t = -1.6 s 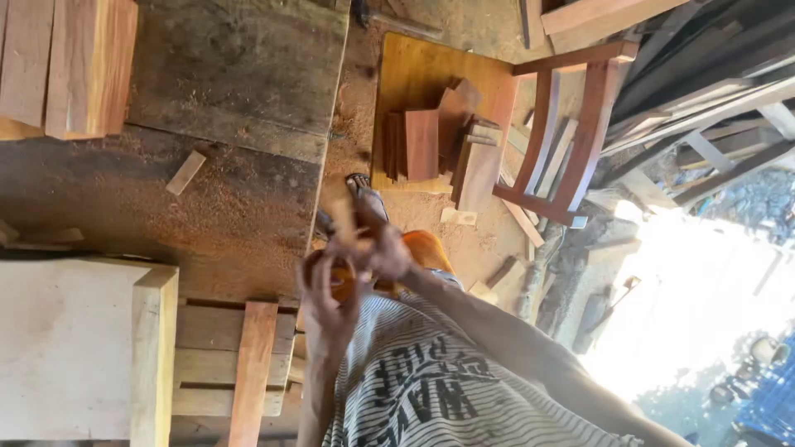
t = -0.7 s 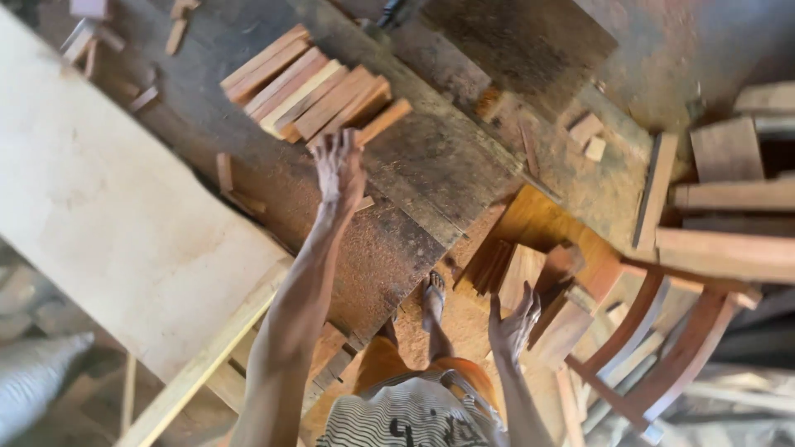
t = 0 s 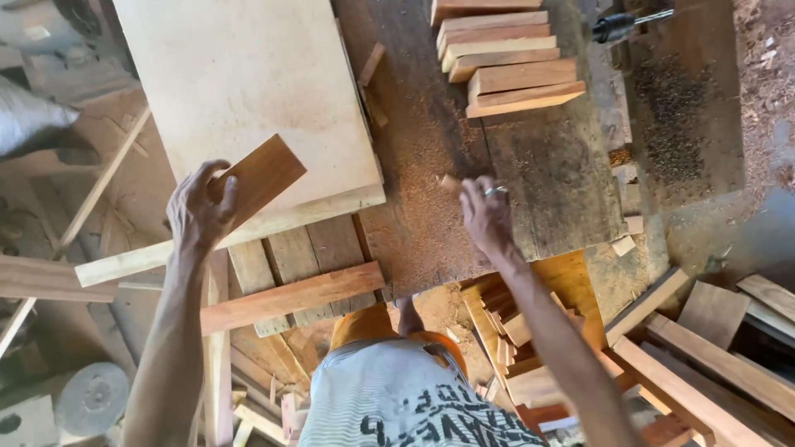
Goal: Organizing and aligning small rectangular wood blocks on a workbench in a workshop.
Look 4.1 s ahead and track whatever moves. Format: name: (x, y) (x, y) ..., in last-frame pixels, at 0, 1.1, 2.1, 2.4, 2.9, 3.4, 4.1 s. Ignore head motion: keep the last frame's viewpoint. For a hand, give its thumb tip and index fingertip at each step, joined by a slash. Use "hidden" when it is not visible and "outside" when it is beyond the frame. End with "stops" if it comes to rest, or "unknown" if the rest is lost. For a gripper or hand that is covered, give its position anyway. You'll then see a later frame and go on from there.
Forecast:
dark reddish-brown wood block: (257, 180) (311, 164) (321, 164) (321, 165) (317, 153) (311, 145) (309, 132)
plywood saw sled with wooden fence: (248, 106) (248, 106) (248, 106) (245, 138) (236, 124) (226, 111) (218, 93)
left hand: (232, 176)/(227, 164) (333, 195)/(298, 152) (339, 209)/(303, 146) (333, 212)/(314, 146) (328, 203)/(313, 136) (327, 196)/(310, 128) (322, 185)/(307, 115)
right hand: (463, 198)/(466, 180) (425, 190)/(441, 159) (425, 191)/(451, 157) (425, 191)/(451, 156) (427, 195)/(452, 160) (426, 198)/(451, 164) (429, 204)/(455, 169)

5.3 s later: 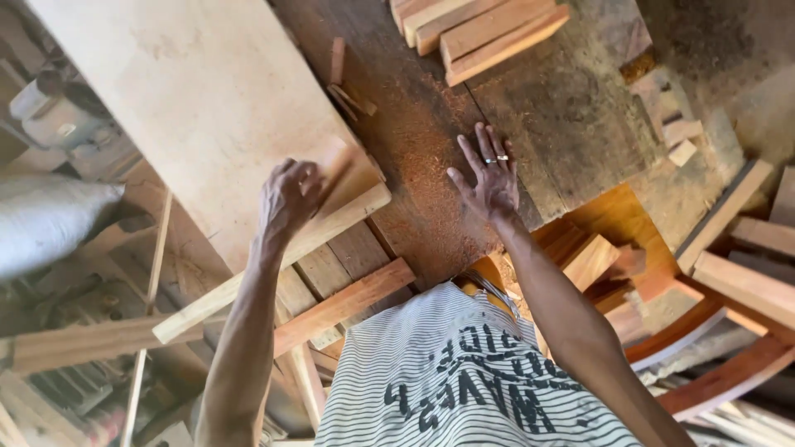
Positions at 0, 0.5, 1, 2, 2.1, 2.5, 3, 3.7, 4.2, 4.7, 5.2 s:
dark reddish-brown wood block: (330, 174) (295, 190) (333, 170) (332, 162) (332, 162) (331, 158) (334, 154) (324, 138) (316, 129) (296, 105) (339, 180)
plywood saw sled with wooden fence: (205, 112) (205, 112) (205, 112) (205, 112) (205, 112) (205, 112) (232, 167) (220, 143) (214, 124) (202, 105) (231, 149)
left hand: (322, 178)/(314, 166) (291, 194)/(260, 169) (322, 184)/(299, 163) (312, 179)/(300, 156) (312, 179)/(300, 157) (325, 177)/(296, 152) (340, 206)/(303, 145) (332, 194)/(296, 131) (328, 181)/(289, 120) (316, 166)/(278, 104) (329, 205)/(314, 190)
right hand: (450, 169)/(461, 133) (446, 169)/(457, 134) (440, 168)/(452, 134) (439, 166)/(451, 132) (439, 167)/(452, 133) (438, 164)/(451, 129) (439, 162)/(451, 128) (440, 168)/(452, 134) (438, 171)/(451, 137) (441, 170)/(453, 137) (462, 184)/(473, 153)

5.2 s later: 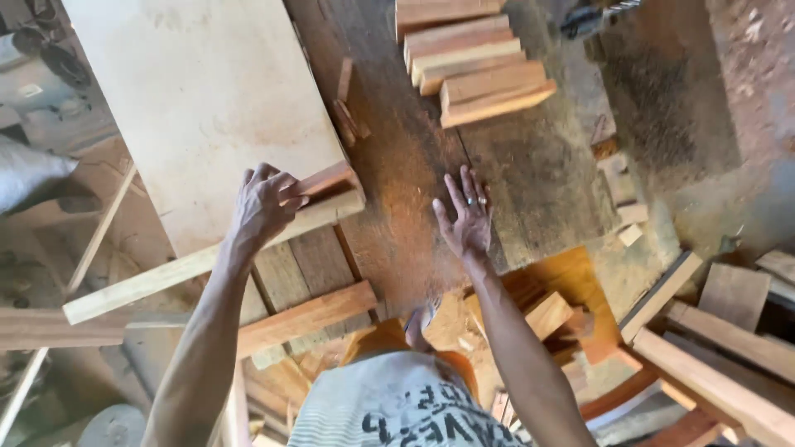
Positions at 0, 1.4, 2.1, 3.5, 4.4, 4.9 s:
dark reddish-brown wood block: (317, 186) (555, 336) stops
light orange wood block with pencil line: (499, 106) (497, 122) (509, 245) (294, 208) (306, 215) (314, 208)
plywood saw sled with wooden fence: (205, 106) (205, 106) (205, 106) (205, 106) (205, 106) (228, 172)
left hand: (308, 206)/(294, 190) (469, 148)/(483, 115) (482, 261)/(480, 241) (298, 214)/(280, 187) (343, 274)/(303, 198) (334, 258)/(316, 198)
right hand: (438, 201)/(450, 173) (540, 351)/(585, 350) (552, 293)/(558, 262) (489, 252)/(508, 236) (485, 248)/(504, 230) (486, 254)/(505, 236)

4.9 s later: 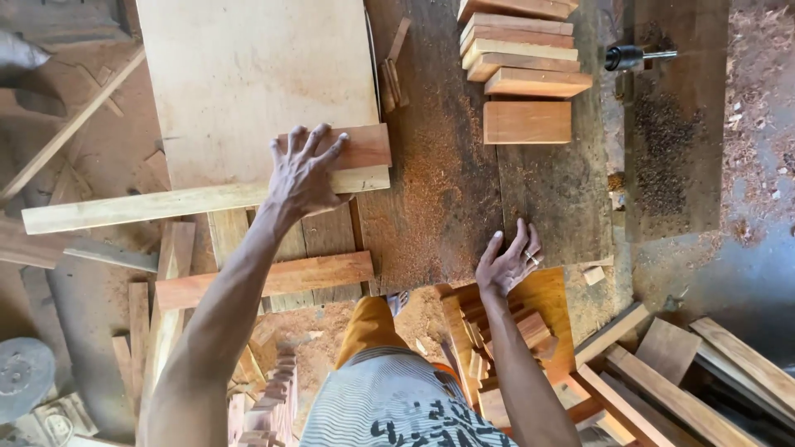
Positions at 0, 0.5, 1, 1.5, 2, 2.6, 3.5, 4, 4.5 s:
light orange wood block with pencil line: (340, 148) (342, 147) (341, 143) (338, 131) (332, 114) (359, 143) (309, 113) (331, 163) (364, 159)
plywood saw sled with wooden fence: (263, 84) (259, 87) (256, 73) (251, 54) (244, 28) (290, 44) (278, 69) (278, 69) (286, 91)
left hand: (349, 204)/(346, 137) (349, 205)/(342, 135) (341, 193)/(331, 118) (342, 183)/(328, 107) (331, 171)/(320, 95) (359, 193)/(350, 119) (310, 117)/(301, 121) (339, 174)/(320, 137) (373, 215)/(359, 146)
right hand: (499, 233)/(521, 219) (502, 230)/(523, 216) (501, 234)/(522, 220) (501, 239)/(522, 226) (505, 239)/(525, 228) (517, 234)/(538, 224) stops

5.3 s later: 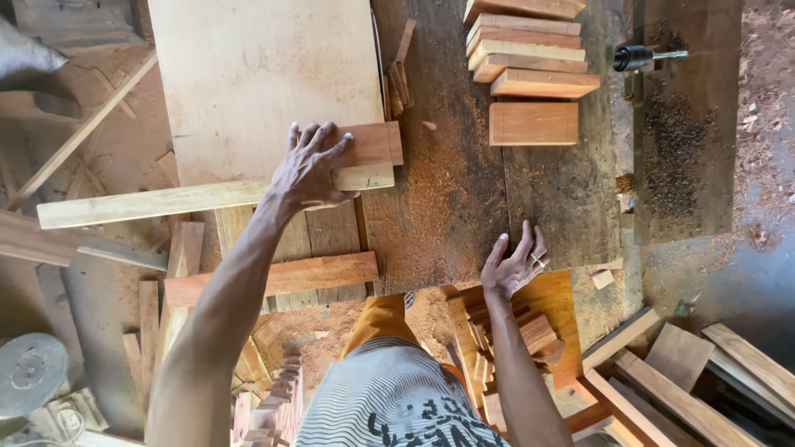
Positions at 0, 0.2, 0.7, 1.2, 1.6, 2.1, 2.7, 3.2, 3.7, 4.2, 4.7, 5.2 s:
light orange wood block with pencil line: (354, 145) (353, 142) (349, 131) (350, 116) (333, 101) (359, 157) (535, 359) (589, 437) (564, 410) (563, 407) (521, 417) (521, 417)
orange-brown wood block: (533, 124) (533, 124) (533, 124) (533, 124) (533, 124) (533, 124) (533, 124) (533, 124) (513, 131) (503, 238) (347, 175) (305, 157)
plywood saw sled with wooden fence: (271, 84) (272, 82) (267, 70) (269, 56) (257, 39) (275, 66) (250, 87) stops
left hand: (354, 202)/(349, 137) (356, 196)/(347, 130) (350, 186)/(344, 121) (348, 172)/(342, 108) (342, 158)/(334, 95) (346, 174)/(327, 131) (458, 381)/(473, 358) (485, 345)/(490, 319) (500, 165)/(506, 118) (495, 248)/(496, 222) (334, 167)/(334, 156) (308, 156)/(303, 134)
right hand: (507, 234)/(527, 221) (506, 236)/(527, 223) (506, 242)/(526, 229) (506, 246)/(524, 233) (507, 248)/(527, 234) (515, 253)/(533, 239) (471, 359)/(492, 345) (538, 418)/outside (517, 392)/(549, 430) (510, 387)/(556, 425) (526, 402)/(568, 445) (559, 393)/(597, 415)

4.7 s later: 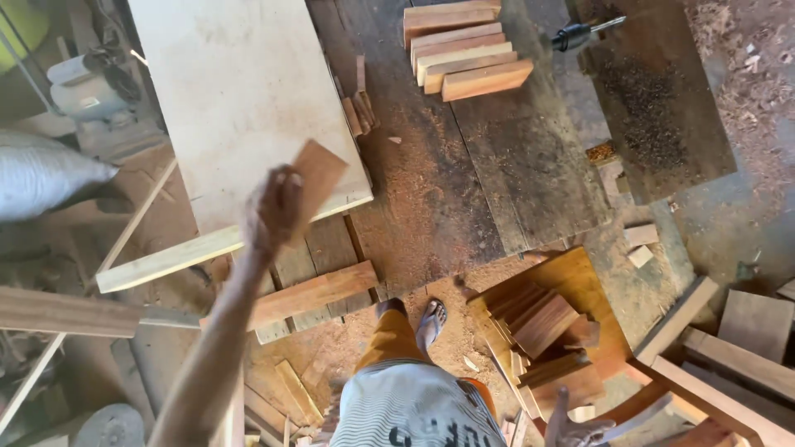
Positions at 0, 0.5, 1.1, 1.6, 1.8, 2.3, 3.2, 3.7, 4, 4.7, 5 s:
orange-brown wood block: (309, 184) (286, 183) (303, 174) (297, 171) (300, 168) (292, 158) (287, 141) (293, 155) (259, 172) (302, 176) (304, 178)
plywood saw sled with wooden fence: (242, 109) (242, 109) (242, 109) (242, 109) (217, 145) (205, 116) (204, 91) (230, 120) (230, 120) (231, 136) (233, 146)
left hand: (295, 178)/(295, 170) (288, 182)/(282, 165) (293, 180)/(283, 159) (318, 198)/(278, 148) (316, 216)/(288, 155) (309, 205)/(284, 146) (306, 187)/(282, 133) (286, 162)/(287, 159) (251, 177)/(237, 196) (329, 223)/(306, 167) (327, 223)/(306, 167)
right hand: (559, 394)/(616, 436) (568, 364)/(615, 383) (449, 219)/(480, 196) (450, 218)/(481, 196) (451, 217)/(481, 196) (449, 223)/(479, 202) (453, 228)/(480, 207) (460, 217)/(487, 196) stops

